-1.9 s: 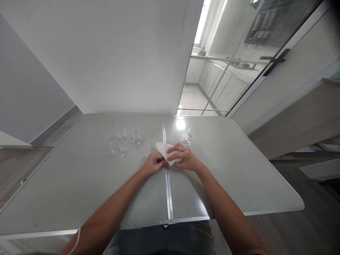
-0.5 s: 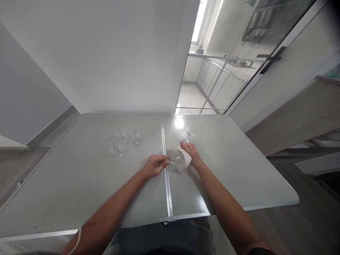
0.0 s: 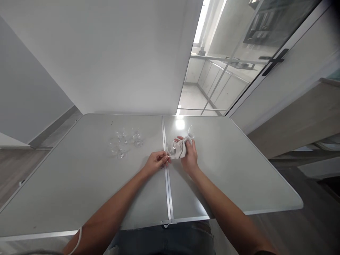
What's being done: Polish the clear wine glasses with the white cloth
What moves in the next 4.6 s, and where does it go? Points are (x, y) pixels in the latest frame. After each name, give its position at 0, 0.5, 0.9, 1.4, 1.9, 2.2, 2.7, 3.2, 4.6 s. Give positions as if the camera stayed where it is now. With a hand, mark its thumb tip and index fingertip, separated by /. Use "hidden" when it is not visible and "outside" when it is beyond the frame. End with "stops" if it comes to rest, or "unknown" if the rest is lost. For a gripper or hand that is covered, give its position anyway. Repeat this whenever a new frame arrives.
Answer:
white cloth: (181, 149) (168, 157) (169, 149) (168, 154) (170, 162) (169, 157) (170, 155) (166, 160) (169, 154)
clear wine glass: (173, 149) (167, 148) (162, 149) (160, 151) (160, 151) (161, 151) (161, 150) stops
left hand: (169, 157)/(170, 162) (168, 155)/(167, 159) (165, 155)/(164, 148) (163, 152)/(160, 145) (162, 155)/(164, 147) (163, 155)/(162, 145) (163, 154)/(161, 144) stops
right hand: (189, 141)/(184, 139) (172, 152)/(167, 145) (167, 156)/(166, 150) (164, 160)/(163, 147) (166, 162)/(167, 164) (164, 161)/(167, 161) (166, 158)/(168, 158) (164, 160)/(164, 161) (163, 159)/(165, 155)

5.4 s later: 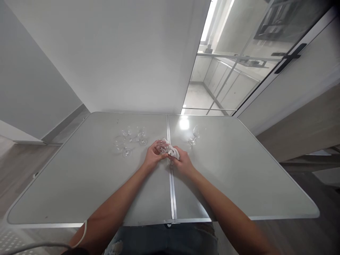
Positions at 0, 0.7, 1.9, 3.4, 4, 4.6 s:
white cloth: (174, 152) (175, 150) (175, 145) (176, 150) (175, 156) (181, 156)
clear wine glass: (163, 147) (156, 146) (154, 151) stops
left hand: (168, 155)/(165, 143) (162, 150)/(155, 139) (167, 152)/(165, 149) (167, 153)/(163, 150) (166, 152)/(163, 149) (165, 148)/(162, 146)
right hand: (169, 156)/(169, 152) (172, 154)/(172, 146) (175, 150)/(175, 140) (176, 151)/(175, 146) (174, 153)/(175, 151) (181, 156)/(179, 153)

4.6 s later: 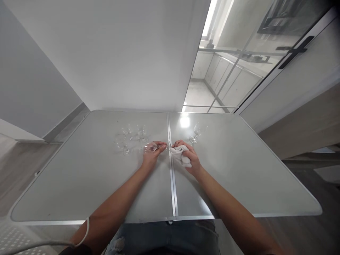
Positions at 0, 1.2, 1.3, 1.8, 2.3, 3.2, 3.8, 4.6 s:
white cloth: (182, 154) (217, 146) (218, 147) (207, 151) (207, 151) (200, 164) (191, 151) (183, 149)
clear wine glass: (154, 148) (247, 140) (245, 130) (209, 133) stops
clear wine glass: (122, 145) (122, 145) (122, 145) (122, 145) (122, 145) (122, 145) (122, 142) (164, 162)
left hand: (166, 146)/(163, 144) (170, 149)/(171, 152) (169, 148)/(171, 152) (171, 150)/(175, 154) (172, 150)/(175, 158) (145, 158)/(146, 153) (131, 138)/(113, 137) (171, 159)/(173, 150)
right hand: (182, 154)/(180, 150) (222, 134)/(221, 133) (225, 132)/(223, 134) (207, 139)/(206, 140) (205, 139)/(206, 140) (187, 157)/(194, 162) (196, 151)/(190, 141) (185, 156)/(182, 139)

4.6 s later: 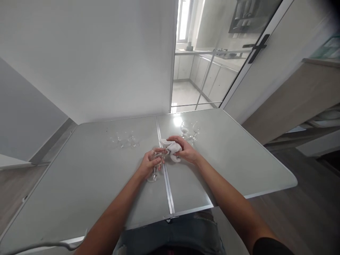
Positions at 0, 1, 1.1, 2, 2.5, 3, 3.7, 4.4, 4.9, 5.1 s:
white cloth: (172, 149) (172, 157) (172, 154) (165, 157) (173, 145) (176, 148) (170, 149) (175, 152) (172, 153) (172, 150)
clear wine glass: (155, 164) (153, 162) (152, 158) (160, 158) (168, 150) (168, 146) (165, 148) (167, 152) stops
left hand: (161, 160)/(163, 151) (153, 159)/(157, 147) (157, 160)/(155, 143) (164, 164)/(161, 154) (163, 158)/(160, 152) (161, 155)/(158, 150) (161, 155)/(157, 150) (161, 157)/(160, 152) stops
right hand: (174, 155)/(170, 140) (172, 152)/(176, 151) (172, 149)/(173, 146) (165, 165)/(160, 145) (176, 146)/(175, 134) (179, 143)/(175, 133) (176, 144)/(175, 136) (174, 158)/(168, 139) (178, 156)/(165, 144) (178, 155)/(167, 140)

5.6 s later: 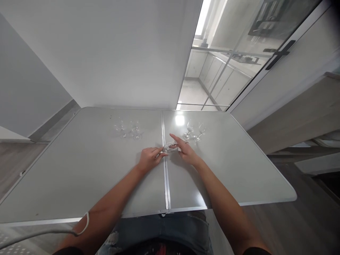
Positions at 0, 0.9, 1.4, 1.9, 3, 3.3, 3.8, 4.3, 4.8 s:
white cloth: (175, 148) (175, 146) (173, 146) (175, 147) (182, 141) (175, 147) (181, 140) (182, 142) (180, 144)
right hand: (180, 153)/(173, 134) (179, 151)/(173, 133) (178, 152)/(172, 133) (179, 150)/(174, 133) (183, 146)/(181, 133) (179, 152)/(171, 136) (181, 147)/(179, 132) (183, 149)/(179, 138) (182, 149)/(179, 138)

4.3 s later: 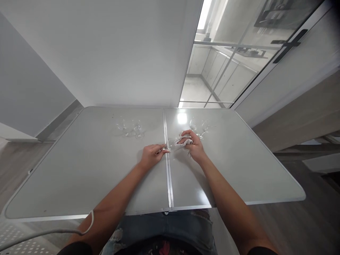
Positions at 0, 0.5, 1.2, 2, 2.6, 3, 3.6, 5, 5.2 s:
white cloth: (185, 140) (183, 142) (173, 146) (181, 151) (173, 147) (176, 151) (176, 156) (174, 150) (176, 150)
clear wine glass: (174, 145) (174, 146) (179, 153) (174, 146) (171, 142) (174, 144) (174, 148) (173, 147) (172, 145)
left hand: (168, 151)/(166, 148) (168, 151)/(166, 148) (174, 159)/(172, 158) (168, 150)/(165, 156) (169, 151)/(167, 153) (170, 152)/(166, 159) (166, 153)/(165, 155) (165, 152)/(165, 151) (166, 152)/(167, 151)
right hand: (186, 147)/(182, 136) (184, 148)/(181, 136) (190, 137)/(181, 143) (175, 144)/(171, 135) (173, 150)/(176, 133) (176, 156)/(175, 136) (175, 156)/(173, 146) (174, 152)/(172, 143) (175, 151)/(173, 140)

